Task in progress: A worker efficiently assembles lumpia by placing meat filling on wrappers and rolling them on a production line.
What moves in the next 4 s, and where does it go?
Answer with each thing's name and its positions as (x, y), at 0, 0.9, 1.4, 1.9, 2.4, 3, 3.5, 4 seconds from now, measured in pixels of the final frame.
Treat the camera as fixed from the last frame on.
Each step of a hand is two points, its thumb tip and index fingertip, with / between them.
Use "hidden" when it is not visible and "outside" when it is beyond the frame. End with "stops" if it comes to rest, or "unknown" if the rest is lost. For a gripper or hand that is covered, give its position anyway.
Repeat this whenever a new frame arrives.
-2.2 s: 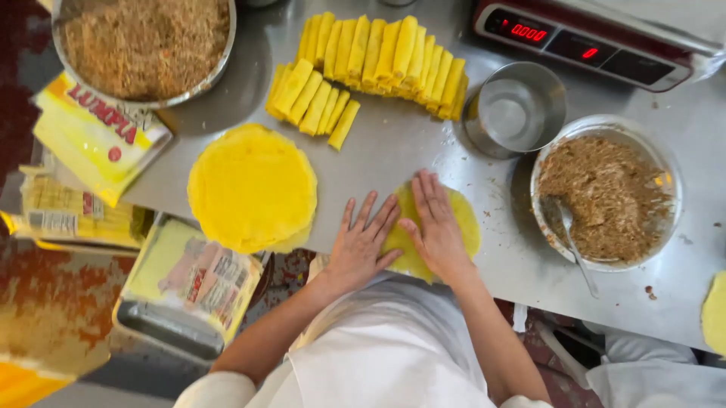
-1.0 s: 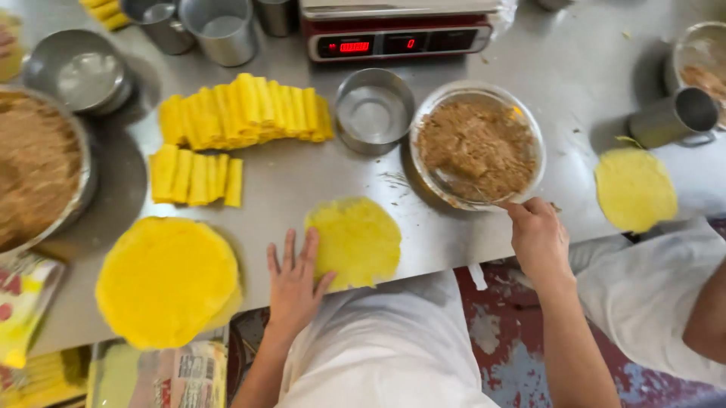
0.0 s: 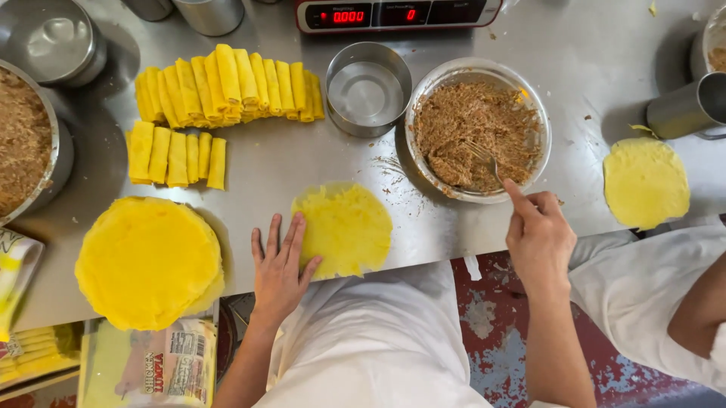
metal fork: (492, 167) (393, 245) (378, 252) (469, 176) (478, 190) stops
yellow lumpia wrapper: (341, 230) (340, 230) (343, 230) (340, 229) (340, 215) (340, 208) (336, 225) (350, 225)
left hand: (322, 257)/(304, 218) (325, 262)/(298, 220) (340, 276)/(309, 225) (355, 268)/(349, 269) (345, 227)/(342, 228) (334, 217)/(328, 216) (306, 256)/(316, 253) (329, 262)/(341, 252)
right hand: (520, 210)/(503, 188) (423, 259)/(414, 246) (410, 253)/(401, 251) (496, 210)/(484, 184) (356, 247)/(355, 237) (354, 215)/(353, 212) (377, 243)/(370, 243) (376, 250)/(367, 250)

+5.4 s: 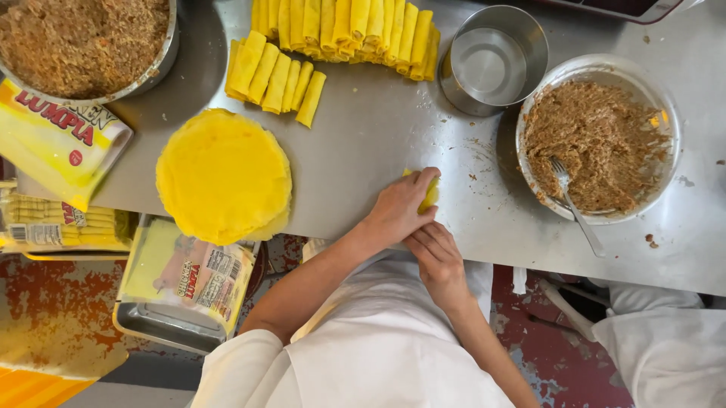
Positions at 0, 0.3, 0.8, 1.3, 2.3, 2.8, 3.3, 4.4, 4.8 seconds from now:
yellow lumpia wrapper: (425, 197) (423, 203) (413, 203) (416, 195) (426, 184) (407, 227) (412, 216) (301, 93) (301, 93)
left hand: (435, 210)/(438, 176) (425, 198)/(440, 177) (399, 234)/(411, 220) (412, 201)/(421, 193) (411, 182)/(424, 173) (404, 237)/(404, 218) (412, 223)/(407, 209) (258, 184)/(259, 187) (256, 175)/(199, 146)
right hand: (416, 240)/(400, 235) (417, 235)/(415, 221) (417, 236)/(411, 220) (428, 207)/(424, 202) (438, 190)/(431, 180) (425, 236)/(419, 222) (424, 208)/(422, 196) (426, 214)/(423, 200) (414, 212)/(417, 192)

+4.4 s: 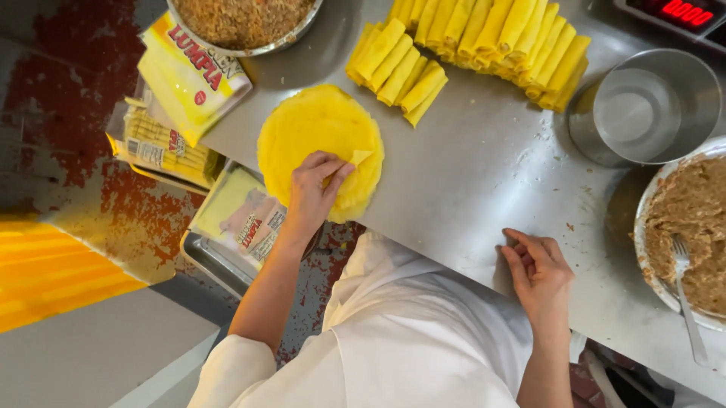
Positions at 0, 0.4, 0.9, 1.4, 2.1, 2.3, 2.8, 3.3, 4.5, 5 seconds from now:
metal fork: (685, 297) (685, 297) (685, 297) (685, 297) (685, 297) (679, 278) (681, 281) (614, 286) (680, 294) (680, 294)
yellow lumpia wrapper: (323, 147) (321, 143) (519, 204) (493, 208) (491, 220) (491, 220) (493, 222) (494, 224) (496, 213) (493, 203)
left hand: (351, 166)/(350, 169) (356, 158)/(313, 115) (485, 210)/(524, 219) (493, 272)/(512, 251) (458, 243)/(466, 198) (460, 244)/(467, 199) (460, 244)/(467, 200) (451, 241)/(449, 200) (478, 238)/(472, 235) (474, 238)/(473, 231)
right hand: (507, 247)/(508, 232) (498, 242)/(507, 223) (586, 233)/(594, 228) (581, 130)/(600, 126) (592, 267)/(615, 250) (678, 326)/(686, 301) (677, 337)/(676, 303) (632, 320)/(630, 300) (600, 278)/(599, 270) (490, 244)/(490, 238)

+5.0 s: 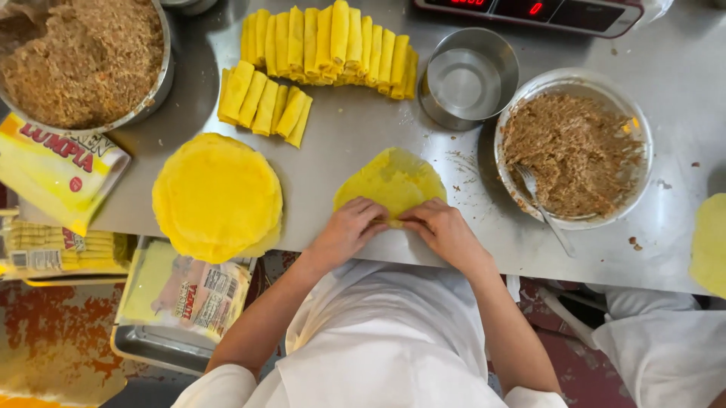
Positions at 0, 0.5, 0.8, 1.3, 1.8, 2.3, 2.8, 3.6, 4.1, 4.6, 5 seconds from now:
yellow lumpia wrapper: (391, 189) (396, 179) (397, 191) (404, 212) (395, 207) (394, 210) (395, 202) (397, 186) (405, 181) (398, 208) (348, 161)
left hand: (388, 225)/(385, 219) (389, 198)/(383, 190) (363, 215)/(372, 214) (381, 247)/(391, 243) (398, 252)/(410, 242) (386, 238)/(390, 222) (391, 231)/(388, 216) (389, 207)/(402, 189) (387, 190)/(399, 172) (391, 211)/(385, 204) (350, 171)/(347, 161)
right hand: (402, 224)/(400, 220) (402, 199)/(404, 196) (424, 222)/(423, 217) (427, 243)/(419, 245) (410, 239)/(406, 229) (403, 248)/(396, 231) (402, 235)/(405, 222) (411, 188)/(410, 183) (416, 189)/(413, 172) (412, 208)/(411, 201) (413, 199)/(411, 185)

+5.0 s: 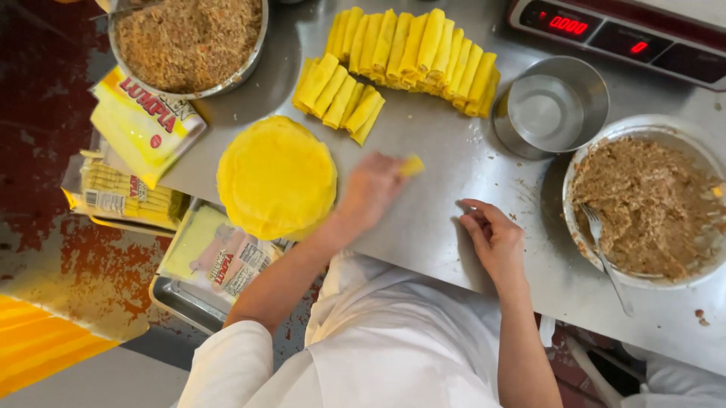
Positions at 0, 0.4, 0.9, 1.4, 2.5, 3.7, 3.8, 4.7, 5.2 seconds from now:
yellow lumpia wrapper: (406, 168) (358, 98) (354, 103) stops
yellow lumpia wrapper: hidden hidden hidden (280, 178) (270, 159) (452, 215) (449, 225) (449, 231) (452, 234)
left hand: (406, 178)/(404, 168) (375, 117)/(360, 95) (340, 168)/(311, 136) (302, 192)/(308, 185) (258, 144)/(236, 133) (462, 266)/(482, 246) (459, 291)/(477, 254) (424, 255)/(426, 210) (425, 256)/(425, 212)
right hand: (464, 218)/(464, 204) (463, 217)/(462, 205) (463, 220)/(461, 209) (460, 223)/(458, 214) (300, 211)/(297, 185) (507, 141)/(528, 130) (509, 145)/(528, 128) (538, 254)/(558, 233) (634, 304)/(618, 272)

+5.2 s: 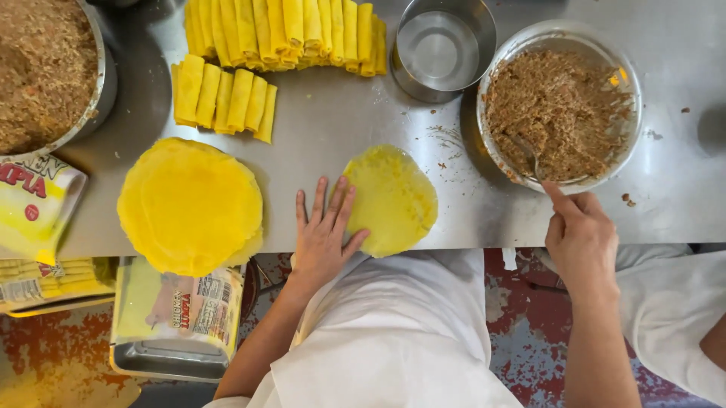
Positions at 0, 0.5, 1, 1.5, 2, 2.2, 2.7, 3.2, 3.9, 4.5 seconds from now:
metal fork: (534, 164) (524, 178) (420, 227) (478, 222) (522, 177) stops
yellow lumpia wrapper: (388, 201) (388, 199) (386, 199) (385, 200) (381, 189) (379, 187) (382, 178) (377, 177) (389, 197) (382, 193)
left hand: (370, 231)/(354, 188) (368, 231)/(348, 190) (352, 225)/(339, 186) (378, 261)/(373, 222) (376, 214)/(372, 213) (389, 217)/(389, 210) (379, 201)/(376, 196) (356, 205)/(365, 201) (373, 231)/(384, 223) (380, 233)/(383, 220)
right hand: (568, 209)/(547, 185) (547, 196)/(539, 183) (465, 235)/(450, 233) (503, 232)/(493, 219) (510, 192)/(505, 180) (409, 229)/(405, 222) (395, 209)/(399, 202) (411, 199)/(412, 188) (423, 225)/(416, 215) (393, 224)/(387, 223)

